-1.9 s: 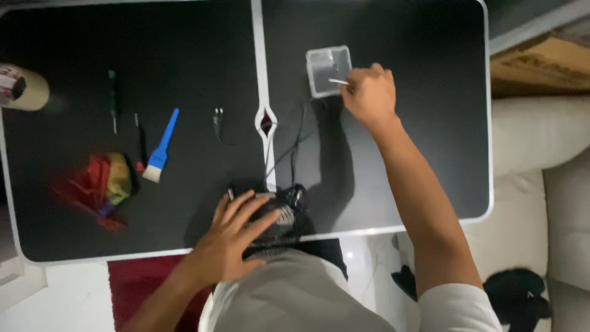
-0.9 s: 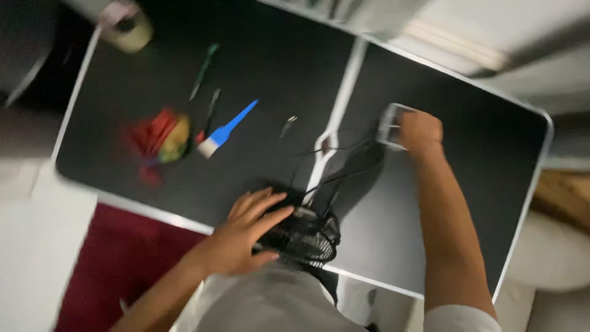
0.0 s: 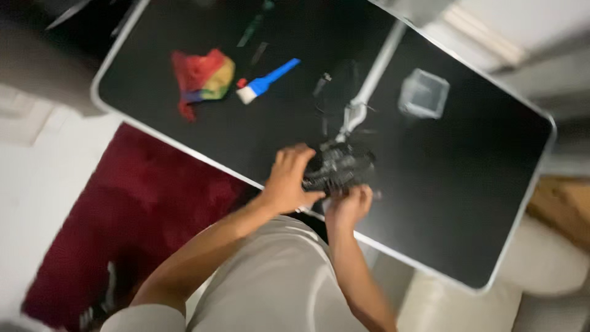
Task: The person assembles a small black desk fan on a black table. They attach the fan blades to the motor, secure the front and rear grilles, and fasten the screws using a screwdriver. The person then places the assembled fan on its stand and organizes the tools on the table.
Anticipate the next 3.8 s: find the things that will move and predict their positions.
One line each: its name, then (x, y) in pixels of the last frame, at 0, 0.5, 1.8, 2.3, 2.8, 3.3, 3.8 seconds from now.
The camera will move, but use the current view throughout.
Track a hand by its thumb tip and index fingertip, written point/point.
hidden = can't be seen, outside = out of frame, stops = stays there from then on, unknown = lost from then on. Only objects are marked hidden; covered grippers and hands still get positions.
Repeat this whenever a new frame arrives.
small black desk fan: (339, 170) (330, 156) (350, 147) (349, 158) stops
stubby red-handled screwdriver: (373, 195) (370, 165) (354, 205) (339, 199) (338, 196) (364, 198) (376, 178)
left hand: (320, 195)/(311, 149) (324, 192)/(311, 146) (336, 179)/(366, 175) (320, 154)/(373, 149) (319, 154)/(370, 152) stops
right hand: (352, 186)/(357, 185) (354, 159)/(357, 158) (334, 200)/(342, 197) (320, 194)/(327, 193) (321, 188)/(332, 190) (354, 197)/(362, 195) (372, 186)/(375, 175)

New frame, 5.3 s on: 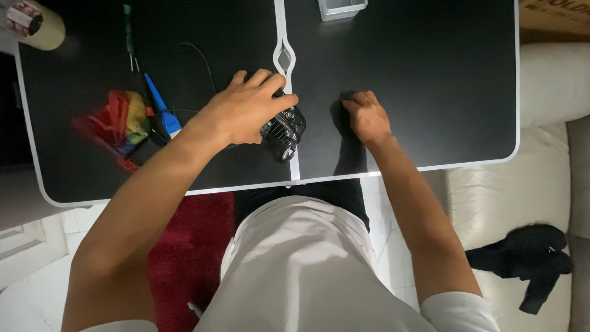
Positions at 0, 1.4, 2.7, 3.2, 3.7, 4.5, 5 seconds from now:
left hand: (253, 140)/(293, 103) (256, 137)/(288, 91) (254, 138)/(289, 96) stops
right hand: (354, 112)/(345, 100) (300, 148)/(300, 146) stops

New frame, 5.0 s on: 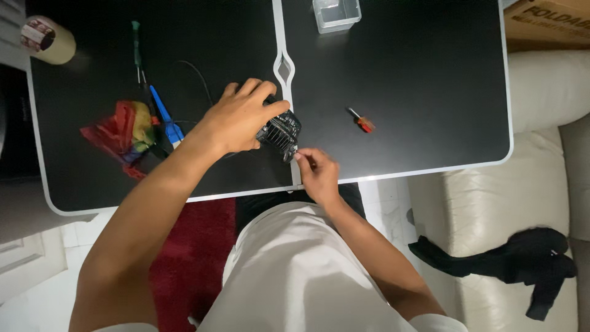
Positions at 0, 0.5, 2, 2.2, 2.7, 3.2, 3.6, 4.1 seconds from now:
small black desk fan: (277, 127) (276, 130) (266, 119) stops
stubby red-handled screwdriver: (361, 122) (361, 122) (276, 183) (278, 182) (279, 188) (269, 187) (278, 187) (279, 191)
left hand: (254, 148)/(286, 106) (252, 148)/(286, 110) (271, 192)/(277, 193) (273, 192)/(278, 194) (270, 193)/(282, 191) (262, 189)/(271, 189) (269, 192)/(280, 190) (271, 192)/(281, 191)
right hand: (298, 155)/(299, 155) (322, 137)/(327, 143) (277, 159)/(293, 120) (279, 160)/(294, 120) (278, 160)/(293, 123) (281, 161)/(294, 124) (284, 172)/(281, 170) (277, 176)/(274, 176)

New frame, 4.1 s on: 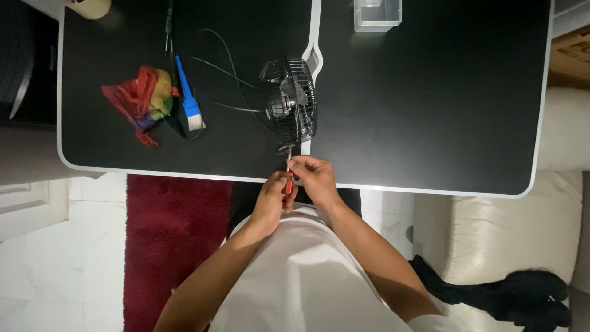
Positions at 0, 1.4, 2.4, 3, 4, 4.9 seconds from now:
stubby red-handled screwdriver: (289, 179) (290, 165) (287, 171) (280, 165) (272, 158) (268, 156)
left hand: (282, 177)/(292, 179) (296, 180)/(298, 180) (286, 172)/(293, 176) (282, 164)/(282, 158) (271, 162)/(279, 159) (273, 166)/(267, 146)
right hand: (291, 163)/(288, 163) (290, 163)/(288, 164) (331, 112)/(293, 102) (308, 107)/(271, 111) (306, 113)/(267, 107) (305, 112)/(265, 108)

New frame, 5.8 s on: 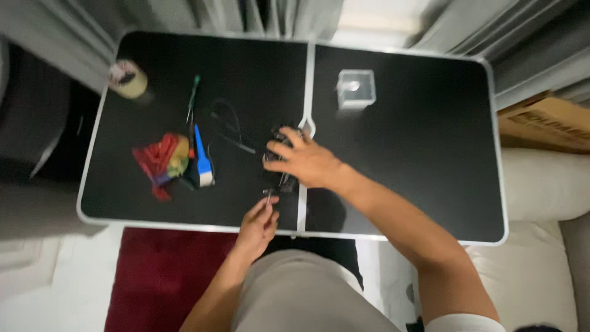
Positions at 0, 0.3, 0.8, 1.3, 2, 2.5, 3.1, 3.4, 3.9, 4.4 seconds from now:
small black desk fan: (284, 159) (286, 165) (286, 166) (282, 165) (279, 157) (278, 156) (284, 158) (284, 158) (288, 157) (316, 159)
stubby red-handled screwdriver: (267, 204) (266, 208) (263, 213) (263, 212) (267, 211) (266, 210) (261, 217) (252, 210) (278, 207) (335, 217)
left hand: (269, 205)/(275, 198) (274, 213)/(273, 200) (268, 207)/(272, 207) (270, 210)/(275, 206) (275, 212)/(272, 209) (273, 211)/(278, 205) (272, 220)/(271, 221) (267, 210)/(259, 193) (289, 204)/(285, 198) (343, 223)/(338, 205)
right hand: (302, 172)/(266, 166) (301, 176)/(268, 170) (301, 175)/(266, 172) (299, 174)/(264, 171) (289, 175)/(267, 172) (288, 176)/(267, 173) (308, 173)/(269, 157) (322, 159)/(310, 117) (305, 170)/(311, 132) (322, 184)/(331, 132)

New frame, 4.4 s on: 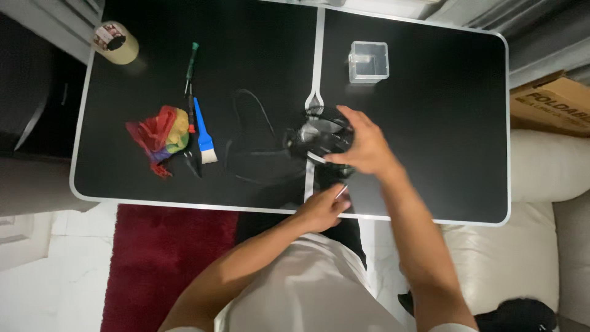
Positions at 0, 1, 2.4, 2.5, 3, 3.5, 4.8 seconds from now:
small black desk fan: (324, 136) (348, 148) stops
stubby red-handled screwdriver: (339, 196) (293, 159) (297, 163) (300, 160) (298, 162) (300, 164) (293, 163)
left hand: (347, 201)/(343, 183) (299, 163)/(303, 158) (298, 169)/(308, 159) (297, 159)/(307, 155) (297, 167)/(295, 168) (299, 166)/(297, 174) (297, 176)/(303, 172)
right hand: (328, 162)/(339, 107) (364, 174)/(352, 122) (367, 176)/(354, 125) (366, 177)/(354, 126) (365, 178)/(355, 124) stops

